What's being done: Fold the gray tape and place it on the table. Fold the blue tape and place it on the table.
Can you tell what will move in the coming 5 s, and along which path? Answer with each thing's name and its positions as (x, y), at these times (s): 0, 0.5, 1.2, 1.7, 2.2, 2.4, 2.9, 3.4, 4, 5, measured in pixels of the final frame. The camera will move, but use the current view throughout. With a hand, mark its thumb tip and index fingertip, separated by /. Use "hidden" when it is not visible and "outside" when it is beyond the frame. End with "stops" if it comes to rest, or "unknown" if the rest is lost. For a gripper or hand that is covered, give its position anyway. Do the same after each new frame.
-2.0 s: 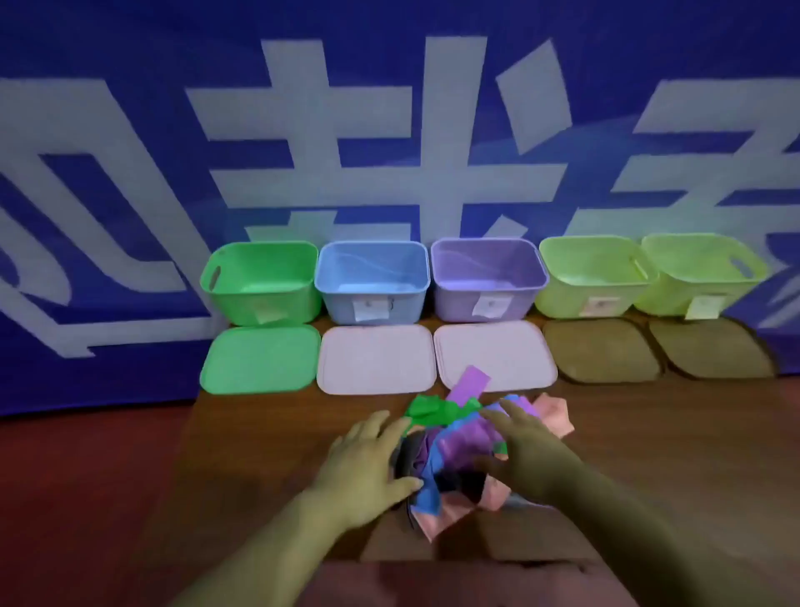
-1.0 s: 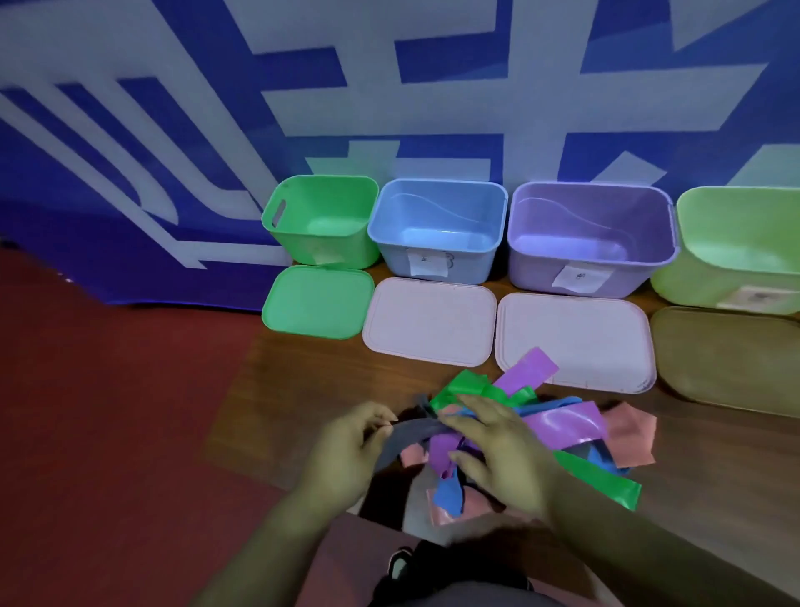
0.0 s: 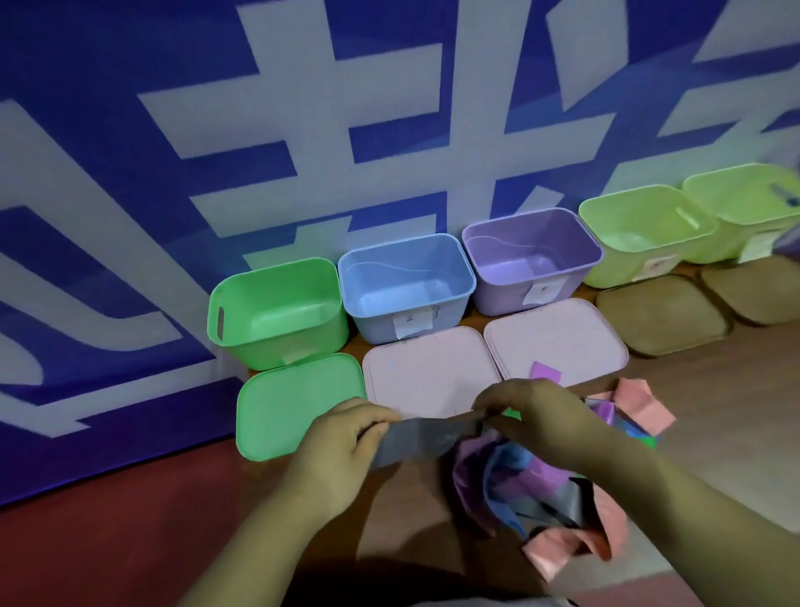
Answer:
gray tape band: (422, 437) (405, 390) (312, 497) (304, 483) (326, 473) (305, 482) stops
blue tape band: (502, 488) (502, 488) (502, 488) (502, 488) (502, 488) (502, 488) (478, 406) (454, 411) (333, 543) (360, 551)
left hand: (379, 423)/(400, 419) (333, 381)/(354, 370) (229, 516)/(239, 508) (240, 495)/(240, 472) (335, 490)/(323, 455) (413, 467)/(398, 429) (458, 438)/(453, 414) (378, 419)/(382, 403) (230, 576)/(234, 560) (362, 535)/(351, 489)
right hand: (491, 423)/(477, 411) (478, 378)/(465, 376) (368, 457)/(361, 456) (371, 447)/(362, 431) (466, 452)/(465, 427) (506, 449)/(497, 417) (518, 410)/(501, 394) (529, 378)/(525, 364) (420, 496)/(416, 480) (471, 507)/(466, 483)

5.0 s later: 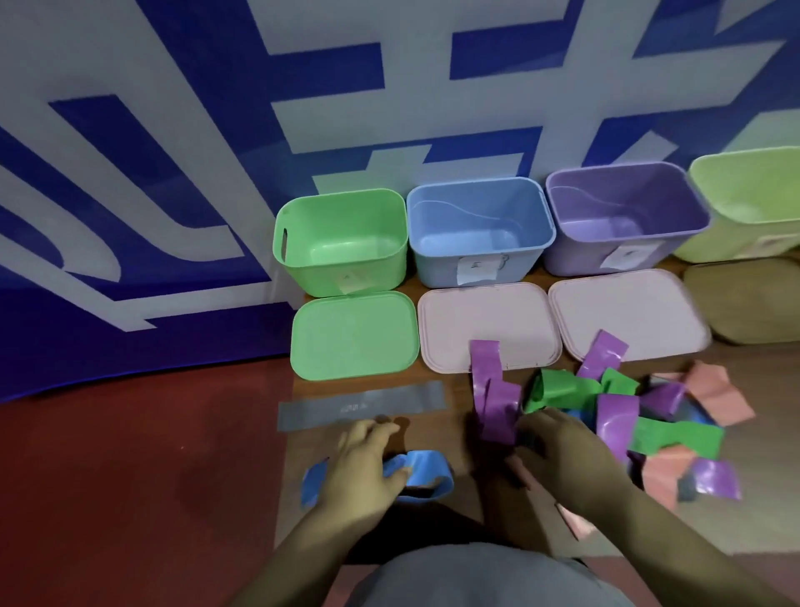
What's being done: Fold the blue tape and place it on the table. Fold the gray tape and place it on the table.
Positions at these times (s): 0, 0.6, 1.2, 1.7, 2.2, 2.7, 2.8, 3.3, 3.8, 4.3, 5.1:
blue tape band: (575, 415) (575, 415) (587, 417) (623, 407) (608, 365) (547, 404) (527, 406) (387, 419) (377, 487) (381, 485) (354, 486)
left hand: (407, 463)/(399, 420) (567, 429)/(557, 394) (575, 412)/(575, 400) (598, 389)/(606, 378) (589, 369)/(611, 343) (525, 399)/(536, 383) (504, 412)/(509, 394) (358, 451)/(365, 429) (354, 515)/(360, 468) (366, 501)/(362, 456) (533, 440)/(527, 393)
right hand: (519, 458)/(515, 434) (637, 425)/(625, 397) (635, 417)/(617, 399) (659, 408)/(631, 369) (628, 403)/(619, 360) (569, 390)/(569, 373) (550, 383)/(548, 371) (446, 378)/(436, 367) (458, 470)/(439, 461) (439, 483)/(430, 453) (592, 444)/(568, 405)

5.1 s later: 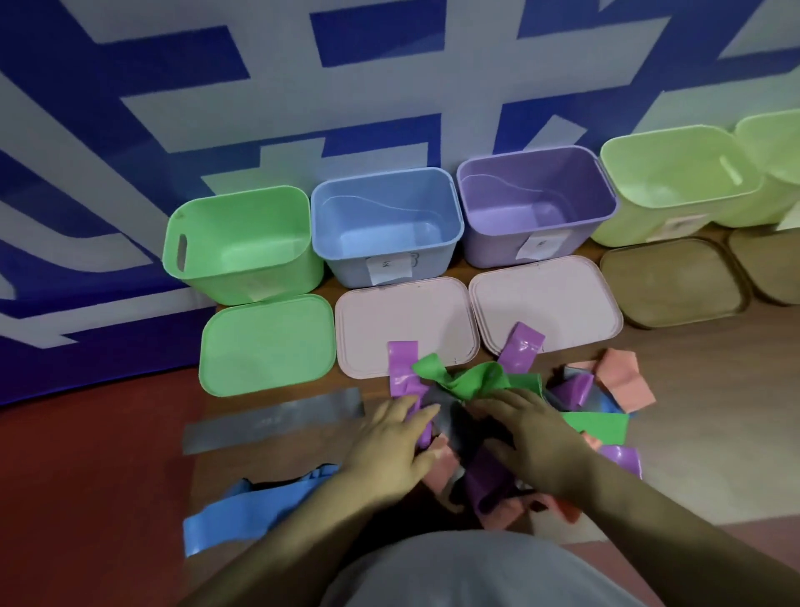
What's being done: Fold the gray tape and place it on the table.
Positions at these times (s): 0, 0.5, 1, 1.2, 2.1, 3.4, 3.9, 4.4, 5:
gray tape band: (451, 418) (459, 425) (457, 408) (434, 406) (255, 428) (274, 420) stops
left hand: (437, 447)/(435, 397) (447, 410)/(453, 387) (435, 396)/(451, 373) (399, 389)/(415, 363) (194, 440)/(194, 417) (332, 460)/(321, 417) (456, 461)/(446, 413) (545, 449)/(540, 395) (520, 427)/(508, 391)
right hand: (492, 447)/(474, 407) (490, 429)/(481, 387) (477, 430)/(468, 394) (476, 434)/(464, 402) (305, 404)/(292, 405) (449, 456)/(448, 427) (560, 463)/(548, 428) (582, 428)/(568, 405) (565, 402)/(554, 393)

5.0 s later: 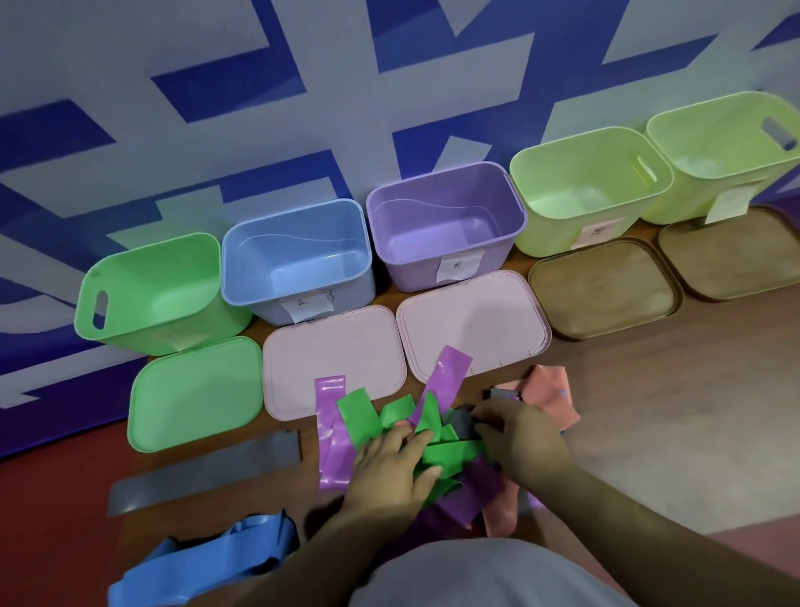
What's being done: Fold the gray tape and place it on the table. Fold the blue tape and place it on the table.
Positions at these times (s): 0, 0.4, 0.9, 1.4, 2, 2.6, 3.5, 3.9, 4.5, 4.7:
gray tape band: (464, 423) (480, 403) (484, 396) (475, 428) (302, 455) (186, 484) (222, 468) (217, 467) (207, 469) (207, 469)
left hand: (435, 463)/(428, 423) (435, 454)/(427, 421) (488, 432)/(467, 386) (438, 411)/(445, 406) (303, 516)/(287, 438) (123, 506)/(125, 472) (161, 462)/(168, 449) (140, 478)/(154, 452) (311, 534)/(317, 478) (372, 539)/(372, 478)
right hand: (481, 431)/(470, 422) (507, 400)/(500, 385) (505, 386)/(507, 373) (511, 413)/(512, 401) (312, 436)/(312, 442) (189, 478)/(179, 478) (252, 444)/(257, 432) (256, 454)/(263, 438) (415, 540)/(413, 499) (463, 538)/(459, 499)

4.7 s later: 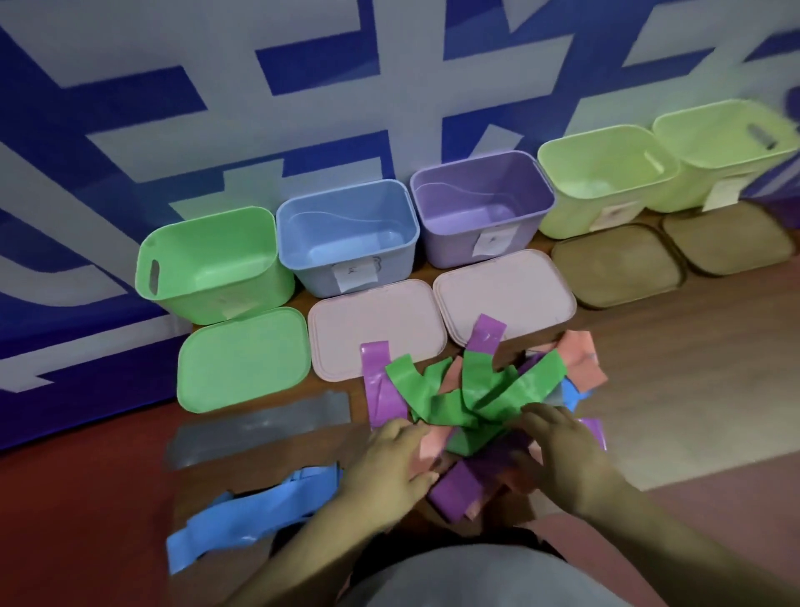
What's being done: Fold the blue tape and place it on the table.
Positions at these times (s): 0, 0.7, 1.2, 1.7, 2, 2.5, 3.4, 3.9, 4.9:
blue tape band: (574, 394) (574, 394) (574, 394) (564, 385) (561, 389) (602, 368) (619, 330) (518, 350) (272, 509)
left hand: (436, 471)/(430, 421) (562, 432)/(570, 388) (547, 408)/(542, 365) (541, 406)/(536, 370) (534, 410)/(527, 374) (530, 414)/(526, 372) (585, 332)/(596, 281) (489, 391)/(488, 355) (171, 555)/(190, 525)
right hand: (520, 466)/(512, 435) (617, 425)/(592, 389) (604, 381)/(617, 345) (599, 386)/(590, 374) (591, 381)/(587, 369) (641, 353)/(635, 331) (672, 285)/(678, 254) (561, 276)/(555, 262) (313, 472)/(304, 465)

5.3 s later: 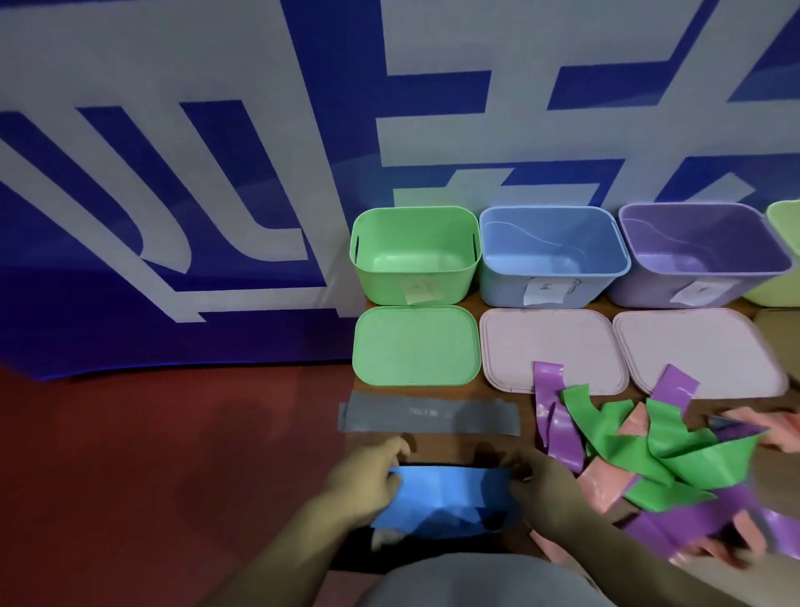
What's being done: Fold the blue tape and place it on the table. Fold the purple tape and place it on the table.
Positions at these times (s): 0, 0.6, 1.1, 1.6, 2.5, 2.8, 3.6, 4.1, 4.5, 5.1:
blue tape band: (445, 497) (448, 506) (449, 504) (390, 496) stops
purple tape band: (688, 521) (688, 521) (688, 521) (688, 521) (700, 524) (732, 528) (746, 525) outside outside outside
left hand: (398, 470)/(410, 451) (412, 470)/(409, 457) (446, 478)/(441, 442) (616, 494)/(597, 451) (662, 559)/(641, 517) (670, 546)/(668, 519) (682, 499)/(699, 479) outside outside outside
right hand: (521, 490)/(503, 473) (516, 484)/(504, 477) (557, 499)/(548, 480) (726, 523)/(707, 499) (789, 497)/(781, 486) outside outside outside outside outside

